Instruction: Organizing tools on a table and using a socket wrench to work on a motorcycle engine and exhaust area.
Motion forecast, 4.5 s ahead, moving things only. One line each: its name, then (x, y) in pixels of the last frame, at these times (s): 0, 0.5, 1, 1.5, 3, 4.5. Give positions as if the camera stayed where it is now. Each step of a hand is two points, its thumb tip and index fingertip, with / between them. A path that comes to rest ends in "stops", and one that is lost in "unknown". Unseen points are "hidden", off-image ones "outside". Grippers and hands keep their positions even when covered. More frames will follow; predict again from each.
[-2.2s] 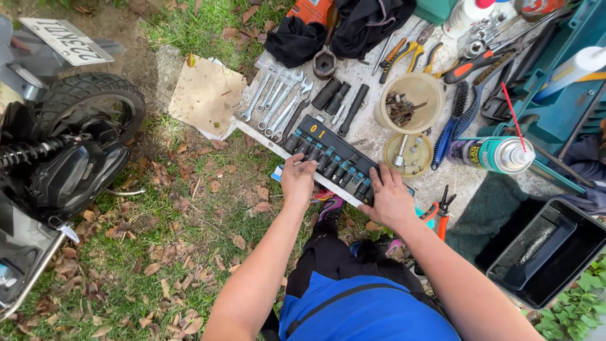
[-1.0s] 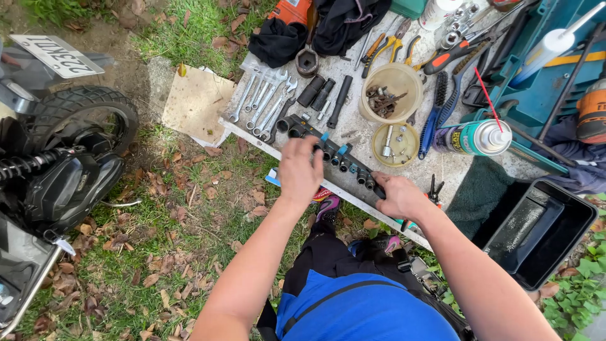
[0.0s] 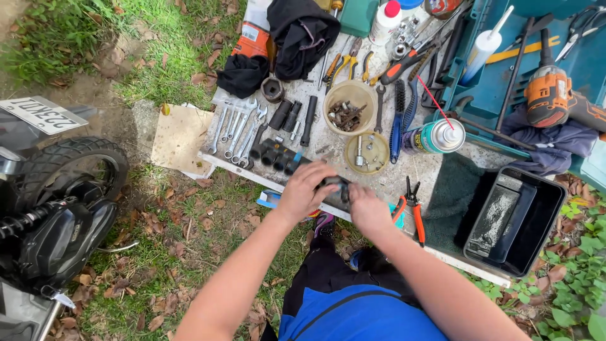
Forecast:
black deep socket: hidden hidden (358, 229) hidden hidden outside
left hand: (340, 194)/(340, 179) (323, 196)/(320, 191) (357, 234)/(365, 221) (296, 218)/(300, 216) (293, 324)/(289, 315) outside
right hand: (352, 204)/(351, 190) (353, 224)/(361, 198) (423, 235)/(422, 228) (326, 259)/(328, 244) (342, 283)/(335, 266) outside

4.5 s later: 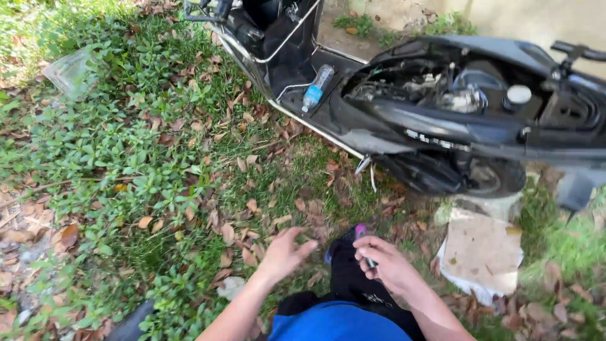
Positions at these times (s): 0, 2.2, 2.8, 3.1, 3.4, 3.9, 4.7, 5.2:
black ratchet wrench: hidden (319, 72) (407, 145) (423, 274) outside outside outside outside
black socket extension bar: hidden (309, 78) (349, 163) (393, 257) outside outside outside outside
left hand: (321, 243)/(311, 229) (309, 85)/(306, 87) (374, 150)/(380, 149) (372, 256)/(391, 252) outside outside outside outside
right hand: (363, 248)/(355, 248) (326, 130)/(321, 135) (368, 165)/(377, 172) (385, 245)/(381, 258) outside outside outside outside

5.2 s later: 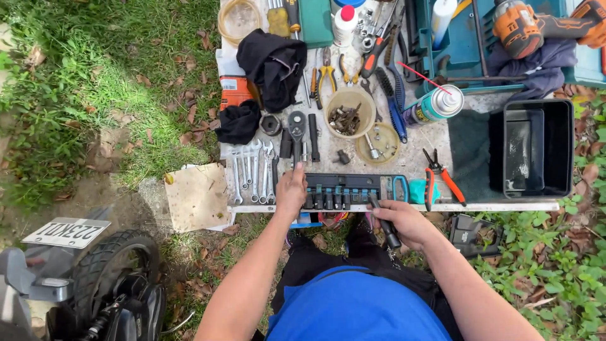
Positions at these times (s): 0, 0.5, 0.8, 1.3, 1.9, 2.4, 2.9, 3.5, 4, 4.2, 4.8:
black ratchet wrench: (297, 152) (280, 171) (302, 165) (295, 169) stops
black socket extension bar: (384, 222) (351, 213) (354, 213) (329, 222) (320, 221) (331, 227) (318, 219) (314, 220) (301, 220) (301, 222) (288, 213)
black deep socket: hidden hidden hidden (324, 187) (308, 191) (288, 180) (285, 193) (278, 195) (281, 196) (285, 198) (259, 190)
left hand: (299, 163)/(306, 180) (290, 191)/(290, 202) (303, 182)/(301, 187) (326, 191)/(330, 193) (316, 196)/(318, 194) (287, 178)/(285, 165) (274, 175)/(281, 171) (260, 168)/(272, 189) (272, 173)/(278, 193) (272, 176)/(281, 195) (242, 173)/(256, 186)
right hand: (374, 214)/(371, 217) (338, 217)/(338, 205) (346, 212)/(349, 199) (328, 216)/(332, 201) (327, 221)/(335, 206) (350, 235)/(336, 231) (328, 228)/(322, 231) (324, 240)/(326, 222) (313, 243)/(311, 220) (311, 245)/(312, 222) (307, 205)/(308, 199)

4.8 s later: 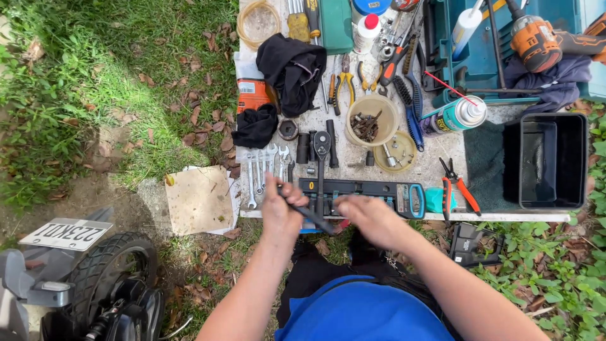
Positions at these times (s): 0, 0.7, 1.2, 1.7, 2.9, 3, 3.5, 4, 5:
black ratchet wrench: (321, 175) (341, 190) (360, 236) (366, 250) (372, 242) (375, 241) (406, 250) (385, 277) (389, 320)
black socket extension bar: (312, 216) (274, 239) (297, 191) (336, 203) (332, 207) (332, 206) (338, 246) (321, 290) hidden
black deep socket: (283, 191) (252, 212) (278, 164) (317, 158) (320, 173) (320, 170) (321, 212) (294, 260) hidden
left hand: (266, 174)/(280, 187) (242, 205)/(256, 203) (266, 159)/(282, 158) (311, 150)/(330, 153) (316, 167)/(333, 180) (314, 165)/(332, 177) (313, 202)/(332, 212) (287, 258)/(311, 262) (376, 323)/(377, 289)
right hand: (337, 208)/(335, 202) (322, 182)/(329, 184) (344, 251)/(358, 238) (339, 269)/(368, 250) (362, 259)/(362, 232) (365, 256)/(359, 227) (366, 291)/(376, 263) (356, 331)/(362, 302) (385, 338)/(393, 312)

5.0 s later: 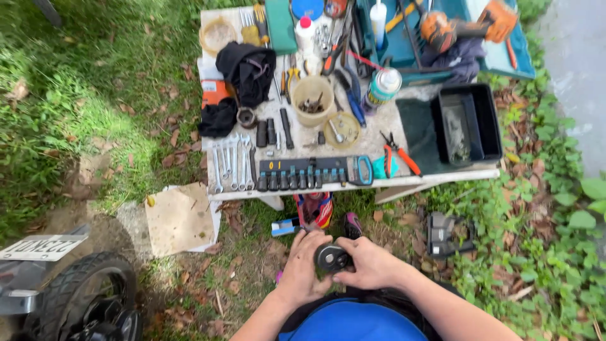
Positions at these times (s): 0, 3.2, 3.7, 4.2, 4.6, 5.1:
black ratchet wrench: (336, 260) (330, 145) (319, 176) (310, 176) (315, 171) (235, 262)
black socket extension bar: hidden (282, 154) (282, 154) (281, 166) (290, 155) (207, 264)
black deep socket: hidden (261, 163) (261, 163) (259, 175) (272, 160) (176, 267)
orange cordless impact wrench: (459, 28) (434, 189) (462, 39) (428, 48) (431, 34) hidden
left hand: (327, 268)/(324, 234) (313, 155)/(326, 164) (322, 181)/(308, 182) (324, 180)/(312, 188) (320, 182)/(315, 187) (226, 276)/(223, 262)
right hand: (335, 278)/(343, 257) (426, 216)/(417, 202) (475, 55)/(468, 27) (438, 43)/(432, 34) (435, 86)/(440, 48) (222, 274)/(217, 249)

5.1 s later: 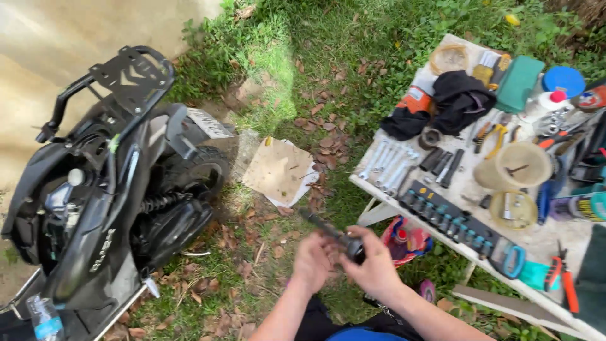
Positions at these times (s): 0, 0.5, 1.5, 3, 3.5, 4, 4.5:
black ratchet wrench: (356, 251) (285, 230) (278, 57) (79, 54) (20, 118) (34, 150) (99, 175)
black socket extension bar: (331, 233) (229, 251) (267, 39) (51, 63) (67, 117) (78, 142) (124, 167)
black deep socket: (310, 217) (209, 225) (251, 22) (49, 84) (75, 133) (92, 153) (135, 178)
left hand: (338, 255)/(343, 242) (216, 221)/(227, 227) (247, 21)/(257, 20) (51, 82)/(40, 70) (79, 129)/(71, 132) (85, 149)/(84, 153) (127, 174)/(129, 179)
right hand: (346, 253)/(355, 230) (256, 260)/(251, 256) (273, 57)/(281, 52) (90, 74)/(93, 77) (13, 117)/(11, 121) (19, 161)/(24, 158) (87, 189)/(97, 180)

